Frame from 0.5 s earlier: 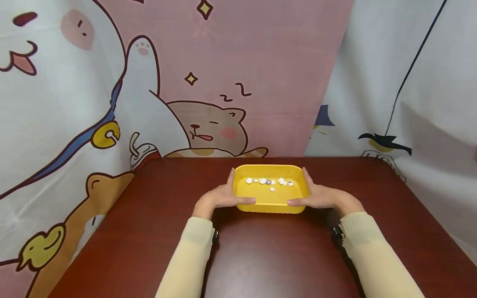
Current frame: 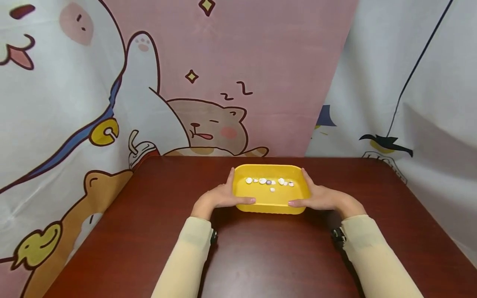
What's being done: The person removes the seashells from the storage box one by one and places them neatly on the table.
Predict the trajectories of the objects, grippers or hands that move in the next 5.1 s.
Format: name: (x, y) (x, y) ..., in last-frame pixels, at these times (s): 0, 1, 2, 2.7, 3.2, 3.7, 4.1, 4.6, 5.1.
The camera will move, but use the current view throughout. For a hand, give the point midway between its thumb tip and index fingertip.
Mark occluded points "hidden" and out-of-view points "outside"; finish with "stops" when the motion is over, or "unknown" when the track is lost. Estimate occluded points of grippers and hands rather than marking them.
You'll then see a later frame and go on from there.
large white seashell: (282, 180) (282, 180) (282, 180) (286, 185) (288, 186) (287, 189) stops
left hand: (248, 183) (249, 182) (285, 183) (292, 189) (294, 190) (292, 189) (293, 190) stops

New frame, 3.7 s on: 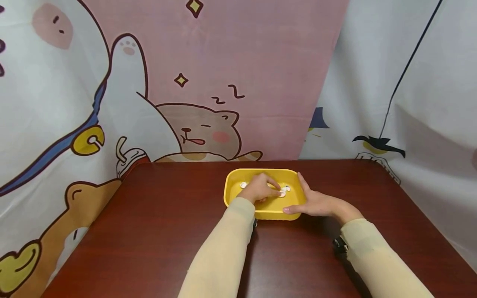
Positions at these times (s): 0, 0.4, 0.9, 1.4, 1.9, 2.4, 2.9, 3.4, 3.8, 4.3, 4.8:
large white seashell: (282, 194) (282, 195) (282, 197) (283, 196) (282, 195) (283, 194) (284, 178) (268, 181) (238, 212) (217, 216) (218, 220)
left hand: (288, 193) (288, 195) (288, 198) (290, 198) (289, 196) (290, 197) (289, 180) (273, 186) (243, 215) (222, 220) (224, 224)

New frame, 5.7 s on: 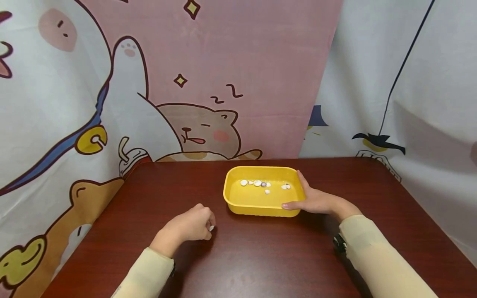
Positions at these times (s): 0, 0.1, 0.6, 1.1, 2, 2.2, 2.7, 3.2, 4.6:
large white seashell: (212, 228) (213, 229) (216, 233) (224, 231) stops
large white seashell: (257, 183) (257, 183) (257, 183) (257, 183) (257, 183) (257, 183) (257, 183) (258, 185) (240, 190)
left hand: (214, 233) (217, 234) (222, 233) (228, 235) (268, 174) (268, 179) (263, 186) (264, 187) (247, 191)

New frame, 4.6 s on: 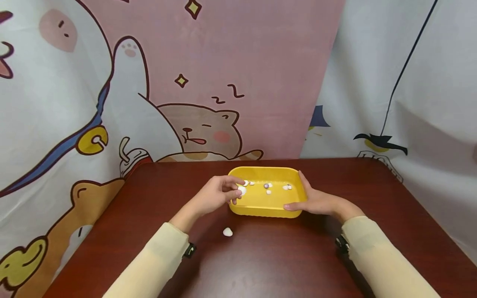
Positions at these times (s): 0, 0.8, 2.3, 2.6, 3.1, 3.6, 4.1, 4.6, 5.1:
large white seashell: (241, 191) (245, 230) (246, 236) stops
left hand: (248, 192) (252, 233) (254, 237) (252, 233) (262, 207) (287, 178) (295, 185) (298, 188) (297, 190)

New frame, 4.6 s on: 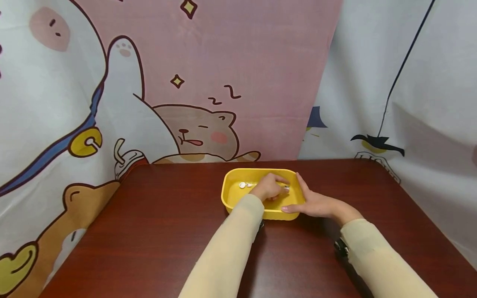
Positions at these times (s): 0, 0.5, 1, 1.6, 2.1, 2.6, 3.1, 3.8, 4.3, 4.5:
small white seashell: (287, 189) (288, 191) (288, 192) (288, 186) (286, 185) (285, 182) (276, 192) (266, 218) (263, 220) (261, 221)
left hand: (295, 189) (294, 192) (295, 194) (295, 189) (296, 188) (290, 185) (280, 196) (273, 222) (270, 225) (270, 227)

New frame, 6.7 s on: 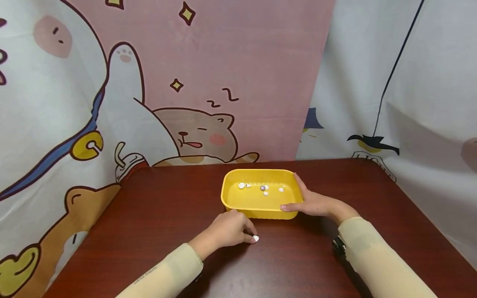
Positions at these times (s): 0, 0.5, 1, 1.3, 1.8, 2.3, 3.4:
left hand: (263, 240) (262, 239) (269, 221) (272, 204) (267, 189) (270, 186) (268, 193)

